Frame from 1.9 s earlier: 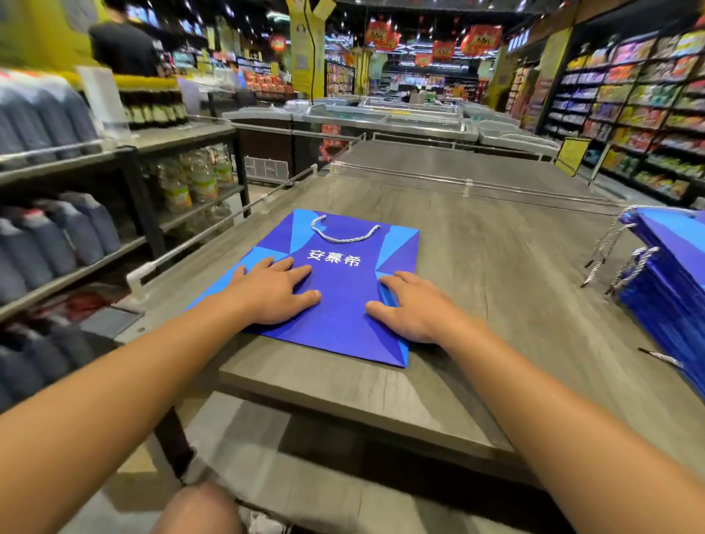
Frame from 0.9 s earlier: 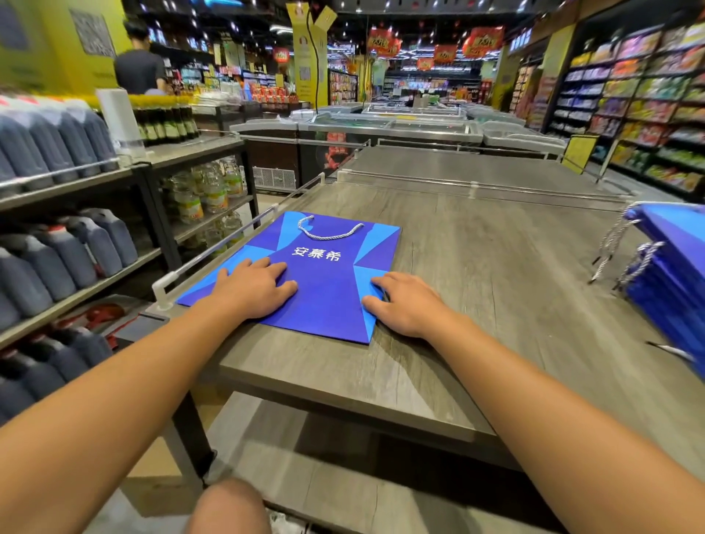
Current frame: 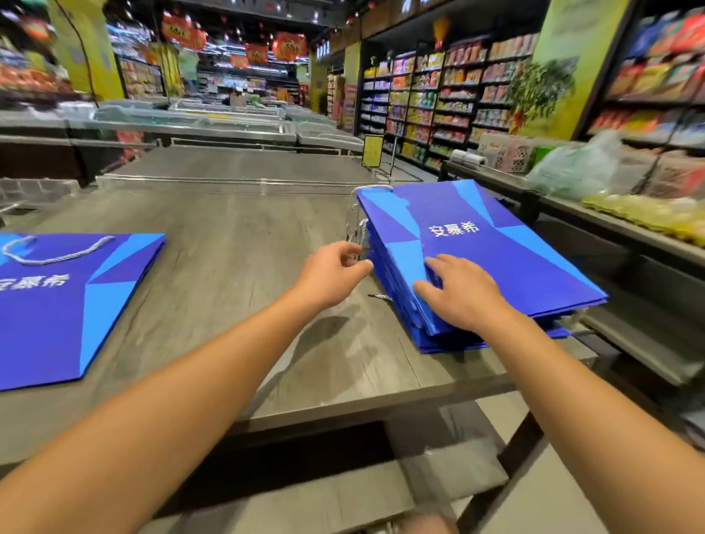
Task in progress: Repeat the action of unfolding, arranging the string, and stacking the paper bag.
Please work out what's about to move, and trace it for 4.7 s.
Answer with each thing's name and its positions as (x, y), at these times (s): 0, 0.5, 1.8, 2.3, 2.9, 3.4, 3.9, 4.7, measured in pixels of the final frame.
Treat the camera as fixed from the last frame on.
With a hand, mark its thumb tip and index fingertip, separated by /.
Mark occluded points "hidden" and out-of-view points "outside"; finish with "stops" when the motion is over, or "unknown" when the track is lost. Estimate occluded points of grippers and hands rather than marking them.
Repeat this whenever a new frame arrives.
blue paper bag with rope handles: (468, 244) (420, 234) (182, 252) (176, 311) (197, 257) (201, 254) (203, 251) (195, 253)
left hand: (368, 261)/(361, 252) (328, 246)/(329, 226) (119, 292)/(117, 293) (98, 290)/(62, 283) (79, 288)/(90, 262) (151, 297)/(151, 279) (164, 285)/(168, 272) (204, 297)/(190, 304)
right hand: (416, 279)/(427, 268) (385, 289)/(393, 253) (298, 277)/(288, 254) (313, 277)/(295, 256) (261, 286)/(285, 261) (262, 266)/(274, 246) (225, 320)/(205, 309) (219, 257)/(219, 262)

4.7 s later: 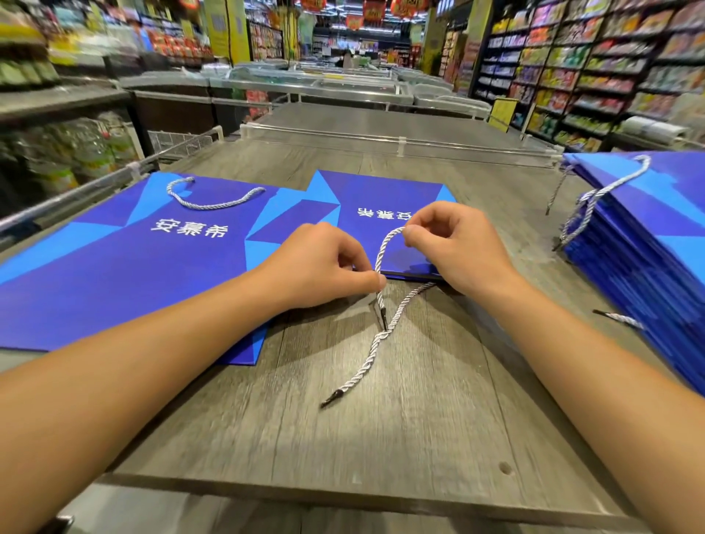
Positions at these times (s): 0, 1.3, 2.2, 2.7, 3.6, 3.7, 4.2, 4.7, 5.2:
blue paper bag with rope handles: (383, 218) (398, 223) (403, 223) (401, 220) (404, 219) (403, 219) (402, 224) (408, 229) (411, 230)
left hand: (387, 278)/(368, 284) (360, 269)/(361, 257) (368, 255)/(366, 257) (352, 226)/(346, 238) (360, 243)/(355, 249) (367, 251)/(360, 256) (356, 268)/(346, 244) (368, 278)/(369, 257) (357, 281)/(361, 255)
right hand: (403, 227)/(406, 233) (393, 238)/(392, 240) (393, 239)/(399, 250) (395, 252)/(383, 248) (392, 228)/(384, 228) (392, 233)/(387, 230) (410, 239)/(406, 231) (432, 214)/(436, 220) (468, 250)/(474, 261)

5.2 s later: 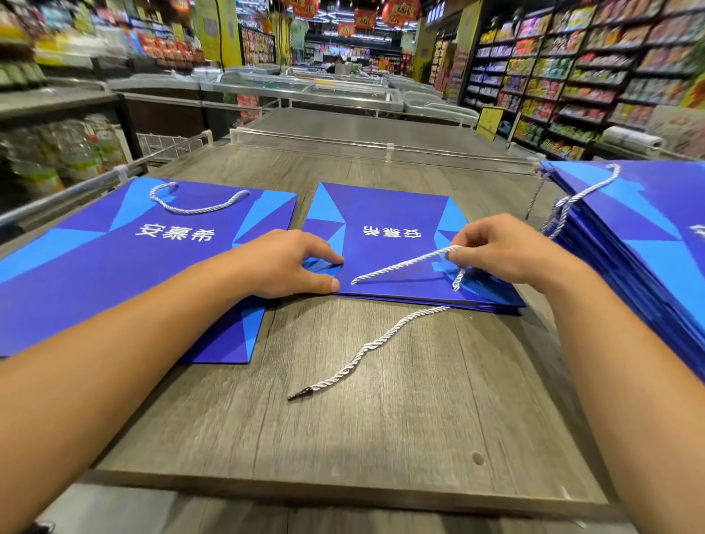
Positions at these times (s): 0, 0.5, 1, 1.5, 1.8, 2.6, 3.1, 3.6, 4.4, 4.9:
blue paper bag with rope handles: (392, 233) (389, 227) (391, 232) (390, 231) (390, 232) (387, 232) (387, 232) (394, 232) (419, 203) (410, 148)
left hand: (339, 283)/(345, 258) (369, 273)/(377, 257) (339, 233)/(342, 252) (335, 241)/(335, 251) (343, 251)/(340, 256) (369, 289)/(332, 269) (371, 287)/(337, 267) (370, 281)/(354, 255) (384, 269)/(378, 223) (328, 186)/(331, 193)
right hand: (448, 253)/(454, 263) (388, 228)/(381, 237) (440, 239)/(444, 247) (452, 207)/(456, 220) (447, 223)/(450, 233) (381, 225)/(380, 227) (382, 230)/(395, 243) (461, 248)/(480, 242) (459, 218)/(454, 210) (383, 198)/(409, 146)

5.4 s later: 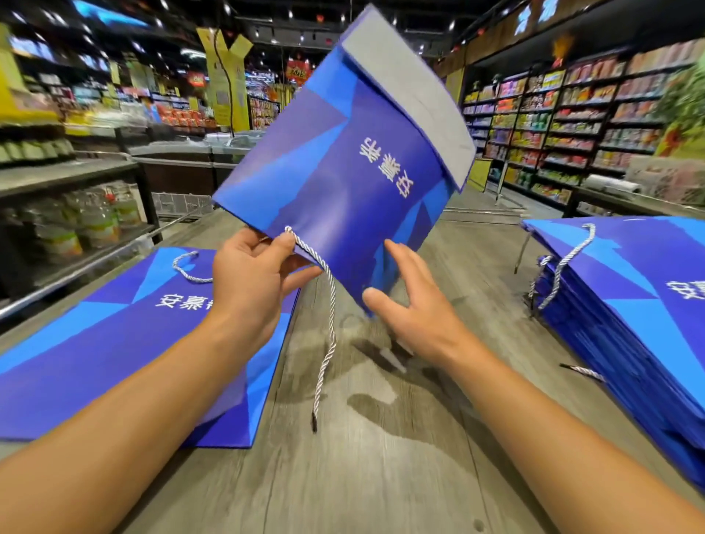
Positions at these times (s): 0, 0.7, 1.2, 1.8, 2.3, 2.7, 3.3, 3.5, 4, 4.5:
blue paper bag with rope handles: (358, 165) (371, 278) (375, 287) (375, 288) (381, 288) (372, 288) (371, 290) (371, 290) (370, 290) (363, 289)
left hand: (292, 235)/(292, 231) (318, 276)/(315, 297) (322, 299)/(324, 299) (328, 301)/(331, 303) (345, 338)/(349, 313) (339, 326)/(345, 307) (358, 333)/(361, 321) (358, 333)/(362, 320) (356, 329)/(358, 316) (336, 297)/(341, 300)
right hand: (362, 290)/(385, 240) (377, 318)/(379, 291) (344, 380)/(327, 360) (368, 326)/(368, 329) (438, 291)/(430, 288) (398, 315)/(395, 319) (388, 319)/(380, 321) (388, 317)/(379, 319) (395, 329)/(382, 313) (395, 306)/(378, 301)

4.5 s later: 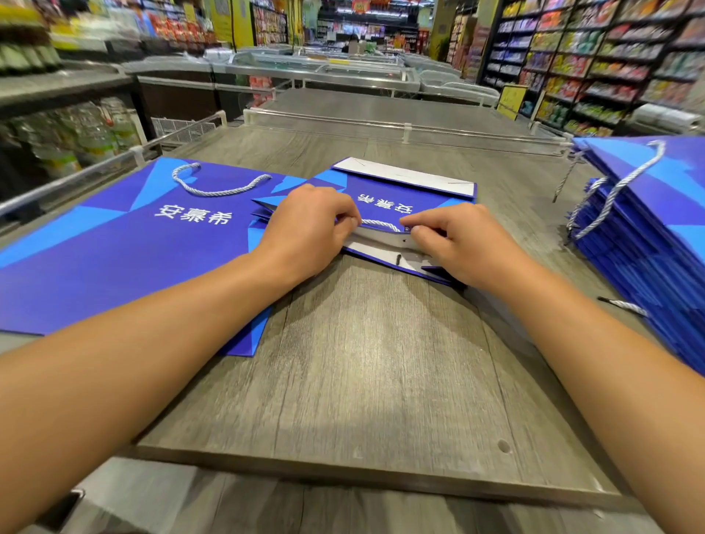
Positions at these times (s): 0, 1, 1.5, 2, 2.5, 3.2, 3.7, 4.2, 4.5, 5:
blue paper bag with rope handles: (383, 207) (377, 205) (379, 206) (379, 206) (380, 205) (376, 204) (395, 208) (408, 219) (429, 235) (439, 237)
left hand: (353, 215)/(358, 220) (372, 251)/(372, 237) (374, 240)/(373, 241) (376, 238)/(373, 240) (374, 226)/(371, 232) (392, 224)/(374, 225) (378, 260)/(366, 258) (380, 244)/(344, 215) (403, 274)/(369, 212) (404, 278)/(373, 213)
right hand: (419, 227)/(399, 222) (408, 243)/(408, 242) (409, 235)/(396, 235) (410, 231)/(399, 235) (402, 245)/(391, 238) (395, 223)/(399, 248) (397, 256)/(399, 217) (422, 249)/(433, 268) (404, 264)/(409, 261) (435, 205)/(439, 203)

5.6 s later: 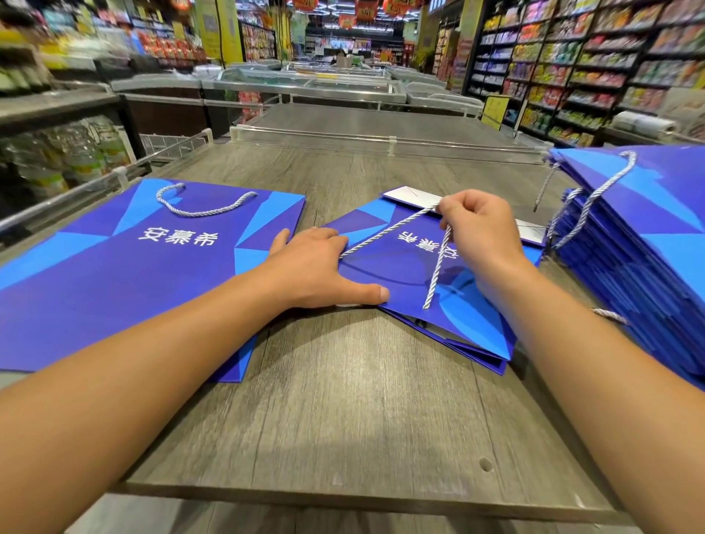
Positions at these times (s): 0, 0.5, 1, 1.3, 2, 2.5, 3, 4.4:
blue paper bag with rope handles: (424, 253) (426, 254) (425, 254) (423, 252) (421, 247) (396, 230) (382, 198) (421, 77)
left hand: (386, 294)/(349, 251) (373, 292)/(345, 242) (365, 293)/(336, 260) (367, 292)/(341, 255) (367, 282)/(328, 232) (309, 208)/(302, 196) (255, 157)/(253, 162) (283, 130)/(289, 141)
right hand: (441, 199)/(436, 214) (378, 264)/(371, 245) (359, 233)/(359, 242) (406, 225)/(404, 224) (449, 239)/(469, 236) (434, 265)/(445, 241) (468, 259)/(464, 220) (510, 171)/(503, 174)

